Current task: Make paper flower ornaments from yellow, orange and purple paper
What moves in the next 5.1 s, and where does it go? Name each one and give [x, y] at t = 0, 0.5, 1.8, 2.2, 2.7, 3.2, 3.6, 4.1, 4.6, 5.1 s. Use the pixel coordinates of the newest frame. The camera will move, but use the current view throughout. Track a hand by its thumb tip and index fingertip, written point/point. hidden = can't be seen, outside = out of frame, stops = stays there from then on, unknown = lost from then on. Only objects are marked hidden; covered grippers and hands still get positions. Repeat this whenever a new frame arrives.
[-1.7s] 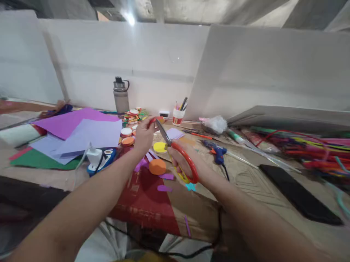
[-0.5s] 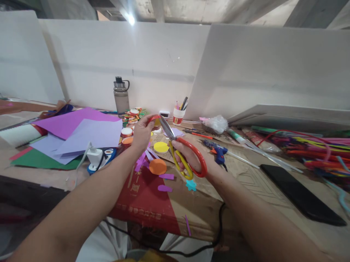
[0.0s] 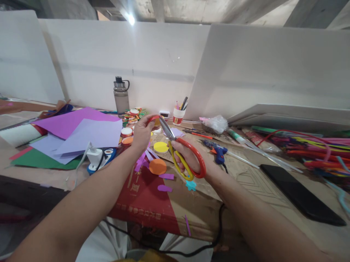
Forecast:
scissors with red and yellow handles: [176, 146] [176, 146] [184, 138] [183, 139] [182, 139] [182, 140] stops
yellow paper disc with red and white rim: [154, 122] [154, 122] [153, 125] [152, 126] [150, 127] [150, 127] [151, 128] [153, 127] stops
left hand: [156, 119]/[157, 115] [157, 119]/[158, 116] [154, 120]/[153, 118] [154, 121]/[153, 119] [154, 123]/[154, 121] [155, 123]/[153, 122] [157, 124]/[156, 122] stops
right hand: [170, 140]/[175, 152] [168, 142]/[176, 152] [187, 140]/[183, 130] [185, 142]/[180, 130] [184, 143]/[180, 132] [184, 144]/[180, 132] [183, 144]/[179, 133] [183, 142]/[179, 133] [182, 143]/[178, 135] [182, 143]/[178, 137]

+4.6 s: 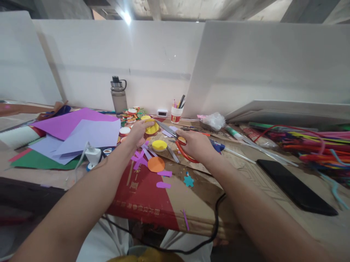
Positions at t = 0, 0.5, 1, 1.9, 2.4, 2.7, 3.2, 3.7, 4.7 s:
scissors with red and yellow handles: [178, 138] [177, 139] [177, 139] [178, 138] [178, 138] [178, 139] [181, 141] [184, 143] [183, 149]
right hand: [180, 141]/[176, 133] [180, 141]/[176, 135] [180, 142]/[175, 134] [181, 142]/[177, 134] [183, 141]/[178, 134] [182, 141]/[177, 134] [181, 144]/[180, 140] [185, 144]/[189, 144] [184, 151]/[191, 149]

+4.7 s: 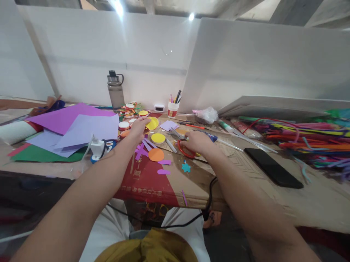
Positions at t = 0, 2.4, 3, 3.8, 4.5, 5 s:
yellow paper disc with red and white rim: [152, 123] [161, 116] [163, 116] [164, 114] [163, 115] [164, 118]
yellow paper disc: [158, 138] [166, 116] [166, 115] [167, 114] [165, 117] [168, 117]
left hand: [153, 120]/[150, 119] [160, 116]/[164, 105] [163, 117]/[166, 106] [166, 117]/[168, 106] [164, 115]/[169, 109] [170, 123]/[165, 115]
right hand: [181, 142]/[187, 141] [164, 122]/[166, 111] [164, 120]/[165, 110] [164, 123]/[167, 108] [164, 124]/[167, 107] [171, 118]/[172, 111]

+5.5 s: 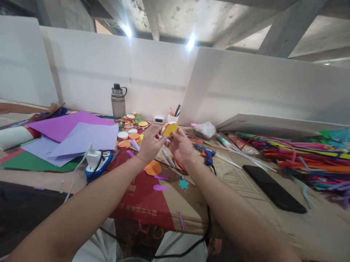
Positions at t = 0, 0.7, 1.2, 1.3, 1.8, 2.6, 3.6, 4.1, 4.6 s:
yellow paper disc with red and white rim: [167, 130] [164, 133] [161, 132] [160, 132] [163, 128] [163, 127] [163, 128] [163, 128] [160, 132]
yellow paper disc: [171, 130] [167, 132] [166, 132] [167, 131] [167, 131] [168, 128] [167, 127] [167, 128] [160, 130]
left hand: [168, 135]/[169, 128] [163, 128]/[170, 125] [160, 126]/[167, 124] [160, 125]/[167, 125] [164, 135]/[165, 120] [163, 131]/[166, 120] [163, 137]/[166, 118] [163, 138]/[168, 119] [159, 128]/[165, 124]
right hand: [171, 132]/[173, 126] [165, 136]/[167, 122] [162, 140]/[164, 122] [162, 138]/[167, 121] [170, 128]/[167, 128] [163, 135]/[166, 121] [163, 135]/[166, 118] [164, 134]/[167, 118] [159, 139]/[169, 121]

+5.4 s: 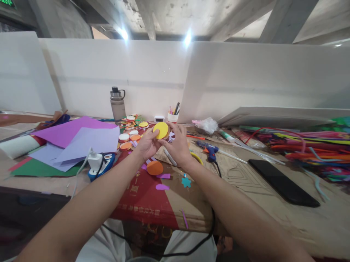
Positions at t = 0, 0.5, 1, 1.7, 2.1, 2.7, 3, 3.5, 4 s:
yellow paper disc with red and white rim: [160, 132] [161, 134] [161, 133] [163, 133] [160, 133] [162, 136] [161, 136] [160, 136] [149, 130]
yellow paper disc: [161, 130] [165, 135] [165, 133] [167, 133] [162, 133] [165, 136] [165, 136] [165, 135] [164, 141]
left hand: [162, 129]/[163, 124] [165, 136]/[166, 127] [161, 129]/[167, 123] [166, 133]/[164, 133] [161, 131]/[159, 131] [160, 128]/[166, 132] [157, 128]/[167, 132] [157, 129]/[167, 131] [140, 122]/[150, 125]
right hand: [161, 138]/[165, 122] [162, 142]/[163, 126] [162, 141]/[165, 124] [163, 139]/[167, 127] [161, 141]/[167, 126] [163, 143]/[165, 129] [162, 143]/[165, 129] [160, 141]/[165, 129] [160, 147]/[165, 133]

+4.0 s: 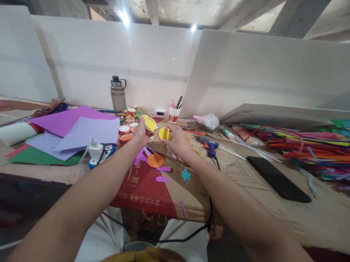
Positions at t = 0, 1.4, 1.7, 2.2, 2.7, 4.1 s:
yellow paper disc with red and white rim: [150, 123] [153, 126] [152, 126] [157, 127] [157, 123] [164, 133]
yellow paper disc: [165, 134] [161, 142] stops
orange paper circle: [155, 160] [158, 159] [165, 136] hidden hidden hidden
light purple paper circle: hidden [170, 128] [170, 128] [166, 125] [169, 126] [177, 119]
left hand: [141, 114]/[151, 118] [142, 115]/[156, 121] [142, 115]/[156, 121] [155, 114]/[163, 121] [168, 124]/[164, 122] [165, 125]/[166, 127]
right hand: [160, 140]/[166, 126] [159, 158]/[159, 158] [165, 132]/[166, 137] [172, 124]/[168, 123] [171, 125]/[171, 124] [182, 117]/[180, 118]

